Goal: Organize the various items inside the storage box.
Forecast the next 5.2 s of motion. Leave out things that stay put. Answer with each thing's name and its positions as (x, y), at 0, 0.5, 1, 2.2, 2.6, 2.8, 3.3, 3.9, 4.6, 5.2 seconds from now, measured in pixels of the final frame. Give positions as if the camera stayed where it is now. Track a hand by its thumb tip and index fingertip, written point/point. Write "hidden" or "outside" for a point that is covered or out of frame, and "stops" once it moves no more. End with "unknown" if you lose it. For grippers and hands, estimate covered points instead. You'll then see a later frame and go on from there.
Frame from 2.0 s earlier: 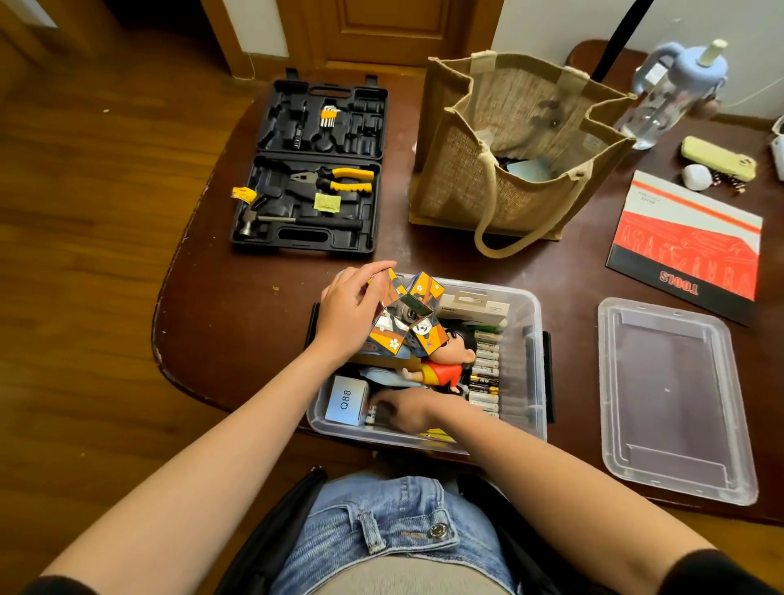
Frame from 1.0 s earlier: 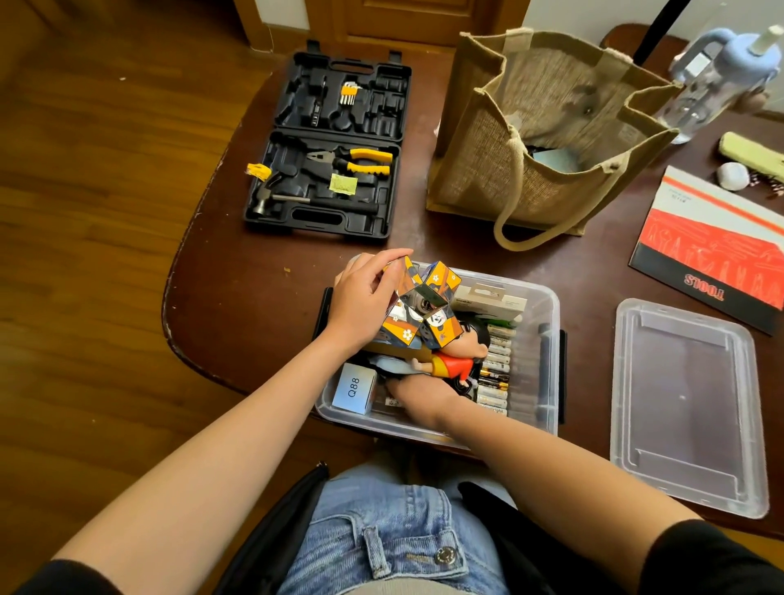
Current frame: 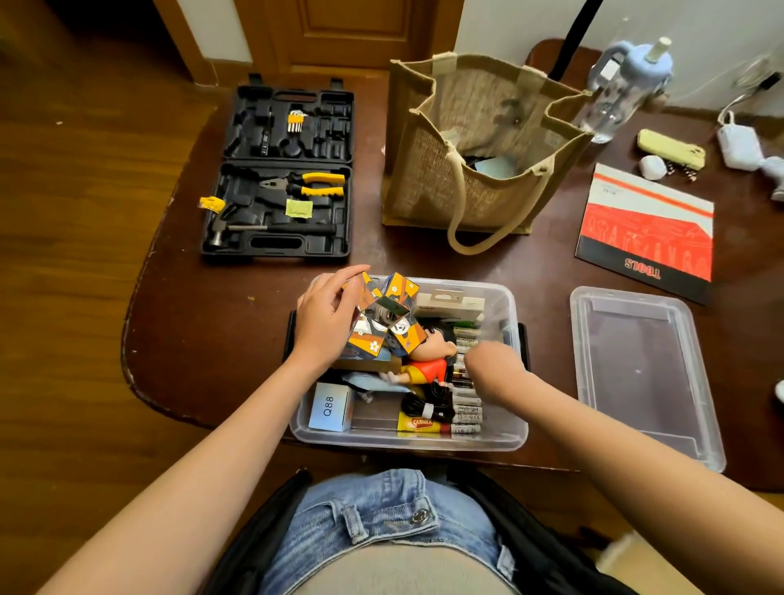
right hand: (487, 369)/(483, 378) (475, 348)/(467, 331) (465, 377)/(466, 349) (364, 421)/(368, 394) (357, 423)/(358, 392) (356, 422)/(361, 394) (350, 413)/(355, 383) (373, 400)/(359, 384) (389, 411)/(382, 412) (471, 348)/(461, 347)

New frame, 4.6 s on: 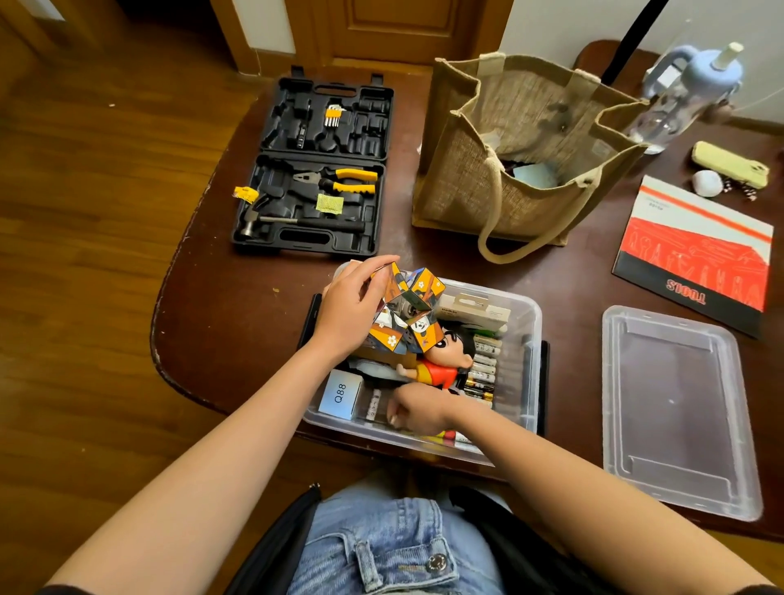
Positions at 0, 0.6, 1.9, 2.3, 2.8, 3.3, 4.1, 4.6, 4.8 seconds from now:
white AA battery: (374, 405) (374, 405) (374, 405) (374, 405) (374, 405) (374, 405) (374, 405) (374, 405) (386, 425)
right hand: (404, 417)/(396, 417) (493, 361)/(482, 359) (492, 359)/(483, 346) (486, 362)/(478, 354) (462, 395)/(490, 355) (460, 394)/(482, 365) (458, 378)/(450, 370) (414, 394)/(405, 396) (408, 398)/(406, 402)

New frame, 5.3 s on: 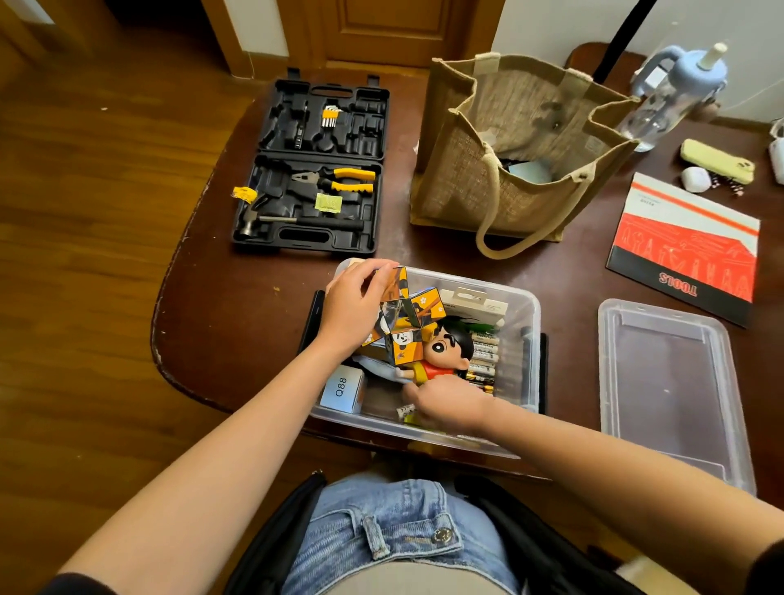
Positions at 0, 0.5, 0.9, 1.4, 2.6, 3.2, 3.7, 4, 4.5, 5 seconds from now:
patterned folding puzzle cube: (402, 319) (406, 322) (403, 321) (419, 328) (415, 403) (385, 406) stops
pink rose gift box: hidden hidden hidden (373, 290) (373, 290) (378, 290) (417, 290) (487, 377) (484, 386) (485, 379)
left hand: (384, 265)/(398, 264) (384, 266)/(397, 264) (384, 266)/(399, 265) (394, 272)/(406, 266) (404, 407)/(413, 390) (391, 305)/(361, 266) (392, 293)/(381, 251) (454, 375)/(464, 327) (383, 362)/(403, 312) (377, 375)/(399, 306)
right hand: (425, 398)/(413, 389) (502, 369)/(488, 372) (494, 364)/(483, 366) (435, 355)/(434, 332) (420, 416)/(418, 398) (455, 326)/(453, 339) (469, 318)/(454, 336) (464, 362)/(448, 332) (452, 368)/(463, 370) (461, 363)/(464, 361)

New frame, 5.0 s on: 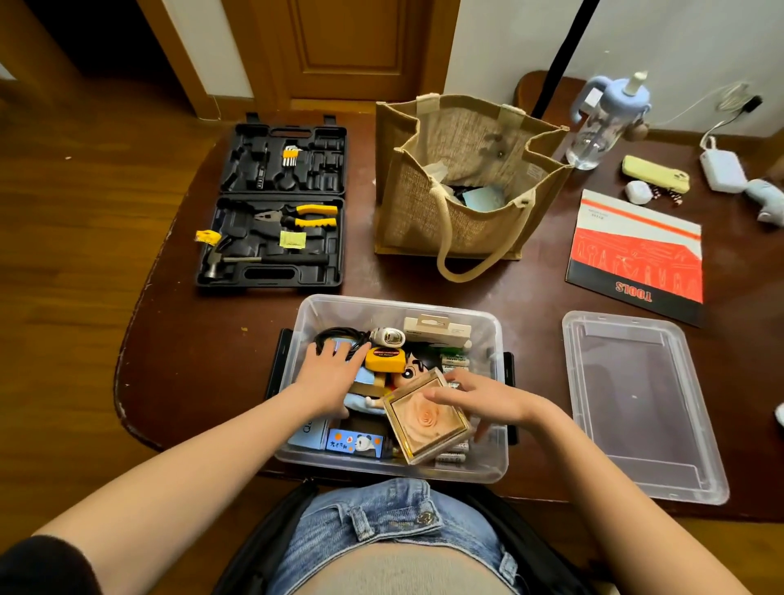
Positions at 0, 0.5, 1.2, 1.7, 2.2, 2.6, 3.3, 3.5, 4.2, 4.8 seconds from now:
pink rose gift box: (426, 416) (451, 368) (457, 348) (470, 345) (417, 383) (439, 360) (449, 347) (448, 348) (448, 349) (437, 359)
wooden photo frame: (368, 389) (373, 370) (369, 356) (404, 392) (388, 411) stops
blue wet wipes packets: (360, 373) (370, 363) (339, 373) (380, 389) (357, 420) stops
left hand: (349, 409)/(366, 337) (363, 380)/(373, 351) (344, 368)/(346, 337) (384, 385)/(380, 370) (326, 357)/(337, 333) (337, 372)/(339, 372) (341, 387)/(338, 388) (346, 386)/(345, 388) (343, 390)/(338, 383) (342, 336)/(334, 341)
right hand: (425, 391)/(431, 387) (458, 346)/(439, 345) (489, 323)/(450, 333) (503, 317)/(460, 335) (436, 355)/(412, 368) (461, 337)/(427, 351) (474, 329)/(443, 340) (475, 330)/(442, 340) (475, 331)/(445, 339) (460, 335)/(431, 345)

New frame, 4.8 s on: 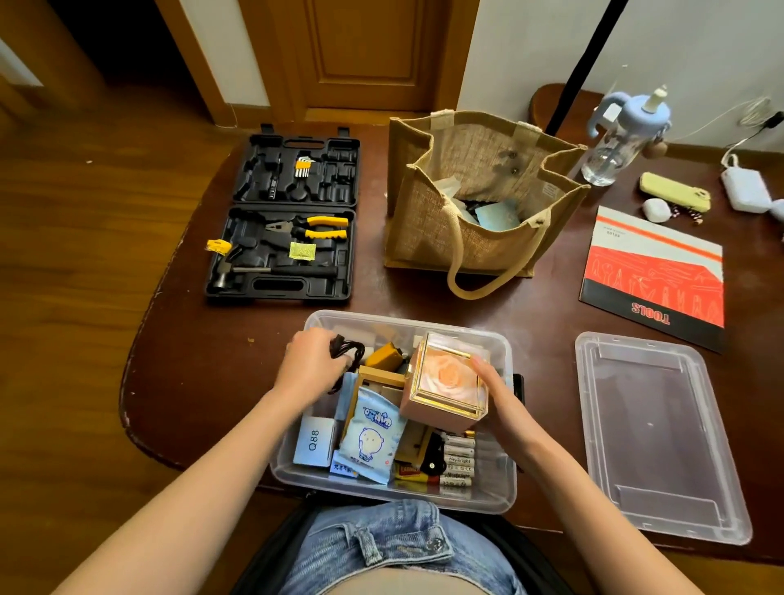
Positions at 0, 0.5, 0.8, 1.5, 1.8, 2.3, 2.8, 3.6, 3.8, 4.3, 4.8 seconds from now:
pink rose gift box: (445, 384) (401, 360) (367, 354) stops
coiled black cable: (344, 357) (322, 374) (286, 363) (375, 416) (397, 419) (366, 410) (361, 413) (368, 424) (338, 421) (329, 425) (332, 419)
white AA battery: hidden (343, 364) (312, 349) (413, 406) (429, 407) hidden hidden hidden hidden hidden hidden
white AA battery: hidden (325, 372) (293, 361) (401, 414) (416, 419) (373, 407) (369, 410) (390, 414) hidden hidden hidden
left hand: (348, 353)/(339, 358) (332, 359)/(333, 357) (301, 346)/(304, 342) (412, 403)/(411, 396) (429, 407)/(432, 402) (391, 384)/(395, 393) (382, 391)/(390, 392) (387, 411)/(396, 408) (349, 396)/(356, 397) (340, 392)/(351, 382) (364, 343)/(327, 313)
right hand: (469, 359)/(439, 366) (413, 337)/(399, 353) (378, 321)/(388, 341) (413, 410)/(426, 415) (419, 417)/(425, 417) (479, 416)/(476, 428) (472, 410)/(465, 416) (382, 421)/(397, 416) (449, 421)/(465, 420) (475, 415)/(468, 424) (448, 387)/(445, 388)

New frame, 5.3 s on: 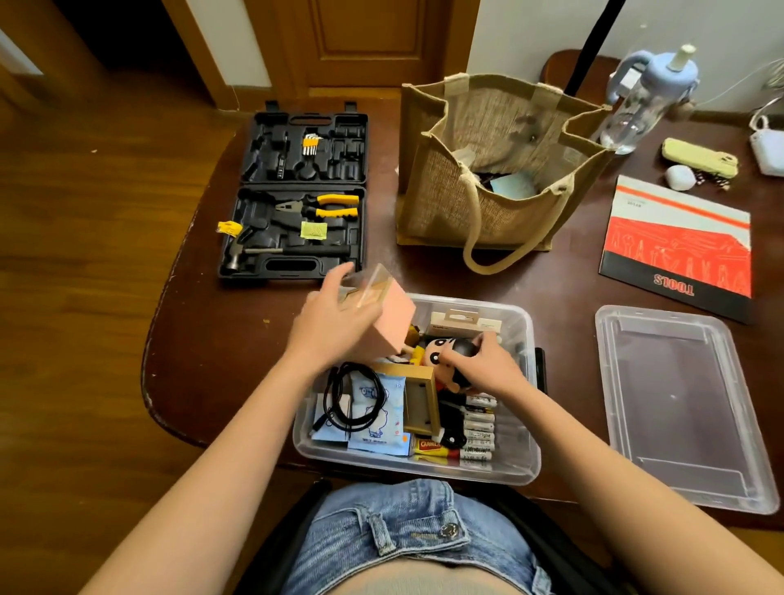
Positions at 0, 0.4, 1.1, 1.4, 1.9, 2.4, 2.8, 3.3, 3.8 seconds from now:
pink rose gift box: (382, 310) (356, 317) (372, 335) (381, 332) (369, 312) stops
cartoon boy figurine: (448, 362) (477, 342) (426, 399) (427, 392) (429, 365) (407, 347) (346, 334) (342, 336) (365, 307)
wooden photo frame: (415, 397) (415, 397) (415, 397) (415, 397) (427, 407) (423, 377) (422, 370) (470, 361) (460, 356)
left hand: (375, 302)/(353, 261) (347, 315)/(336, 277) (370, 333)/(357, 297) (402, 327)/(415, 311) (424, 393)/(443, 356) (413, 373)/(415, 324) (336, 301)/(333, 291) (324, 306)/(323, 301) (343, 288)/(323, 285)
right hand: (439, 349)/(469, 343) (481, 337)/(512, 332) (421, 371)/(435, 379) (444, 355)/(425, 377) (421, 368)/(411, 385) (412, 395)/(402, 390) (405, 373)/(409, 383) (469, 355)/(474, 371) (464, 347)/(472, 363)

